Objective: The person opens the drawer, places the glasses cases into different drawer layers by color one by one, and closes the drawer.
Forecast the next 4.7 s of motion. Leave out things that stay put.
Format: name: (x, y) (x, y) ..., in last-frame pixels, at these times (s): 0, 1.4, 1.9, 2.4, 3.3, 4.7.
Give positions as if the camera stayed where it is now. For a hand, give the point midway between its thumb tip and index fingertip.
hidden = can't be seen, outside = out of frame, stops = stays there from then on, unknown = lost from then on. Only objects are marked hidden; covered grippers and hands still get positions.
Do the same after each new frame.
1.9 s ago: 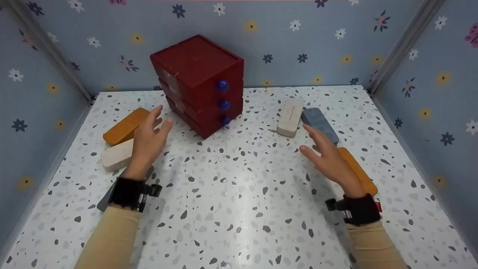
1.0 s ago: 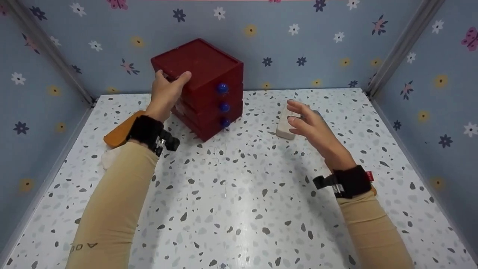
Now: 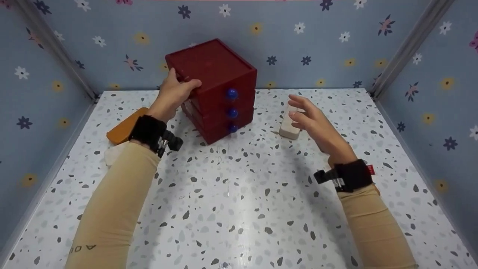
dark red three-drawer cabinet: (214, 89) (249, 109) stops
red drawer with blue knob: (229, 93) (251, 124) stops
left hand: (187, 72) (212, 85) (215, 83) (217, 83) stops
right hand: (284, 101) (275, 89) (276, 92) (279, 94) (262, 128) (242, 128)

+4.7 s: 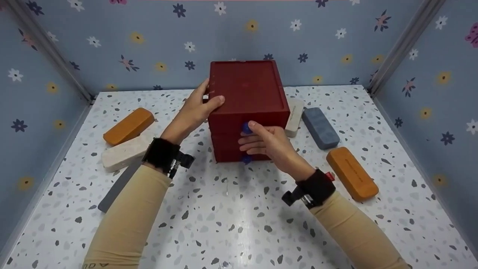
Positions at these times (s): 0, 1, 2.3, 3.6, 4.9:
red drawer with blue knob: (249, 123) (249, 134) (250, 140) (252, 145) (252, 148)
right hand: (240, 127) (242, 140) (243, 152) (244, 166) (245, 174)

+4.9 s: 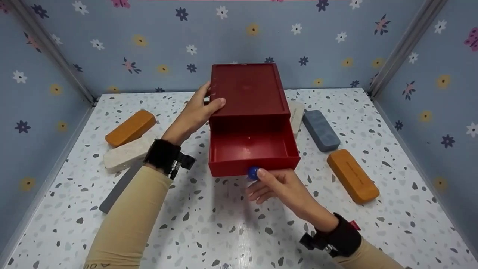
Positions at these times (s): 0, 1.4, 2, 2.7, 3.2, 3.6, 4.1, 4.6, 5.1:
orange glasses case: (353, 176) (353, 176) (351, 175) (341, 156) (321, 133) (295, 128) (274, 140) (271, 135) (264, 131)
right hand: (246, 175) (338, 169) (340, 171) (337, 150) (318, 128) (291, 124) (268, 136) (263, 129) (263, 132)

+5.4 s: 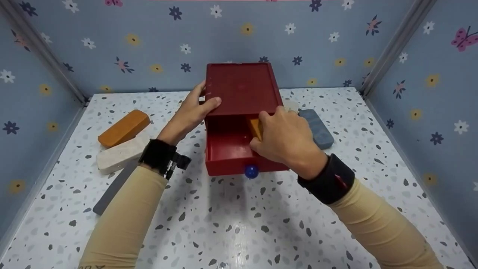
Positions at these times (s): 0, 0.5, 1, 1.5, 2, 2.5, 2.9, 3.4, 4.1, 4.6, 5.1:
orange glasses case: (258, 130) (260, 130) (261, 132) (262, 133) (262, 137) (270, 137) stops
left hand: (209, 85) (209, 85) (210, 85) (210, 85) (209, 85) (209, 85) (209, 85) (209, 85) (209, 85) (196, 85) (161, 95)
right hand: (255, 129) (257, 128) (258, 131) (257, 130) (263, 128) (274, 101) (281, 86) (267, 91) stops

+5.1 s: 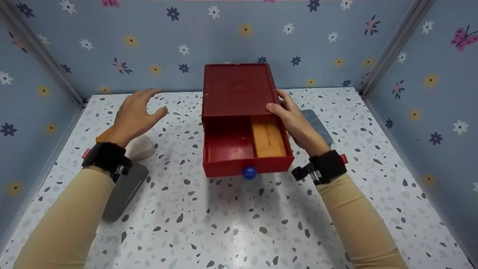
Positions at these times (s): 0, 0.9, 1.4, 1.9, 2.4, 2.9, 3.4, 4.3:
orange glasses case: (107, 134) (107, 134) (125, 128) (125, 129) (127, 129) (128, 129) (125, 123) (152, 118)
left hand: (159, 97) (120, 122) (113, 127) (116, 129) (117, 130) (117, 129) (115, 122) (135, 119)

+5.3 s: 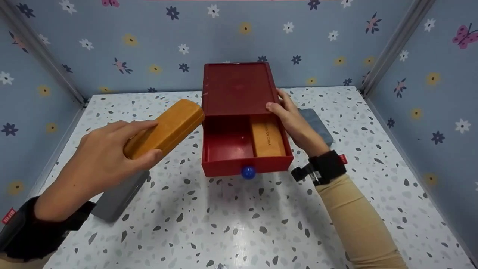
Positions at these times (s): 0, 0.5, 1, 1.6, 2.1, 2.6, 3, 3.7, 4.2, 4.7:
orange glasses case: (164, 133) (201, 139) (220, 142) (231, 137) (234, 130) (233, 128) (232, 130) (232, 134) (226, 137) (226, 137)
left hand: (153, 134) (190, 140) (210, 141) (217, 138) (227, 126) (224, 128) (225, 129) (224, 135) (237, 132) (251, 168)

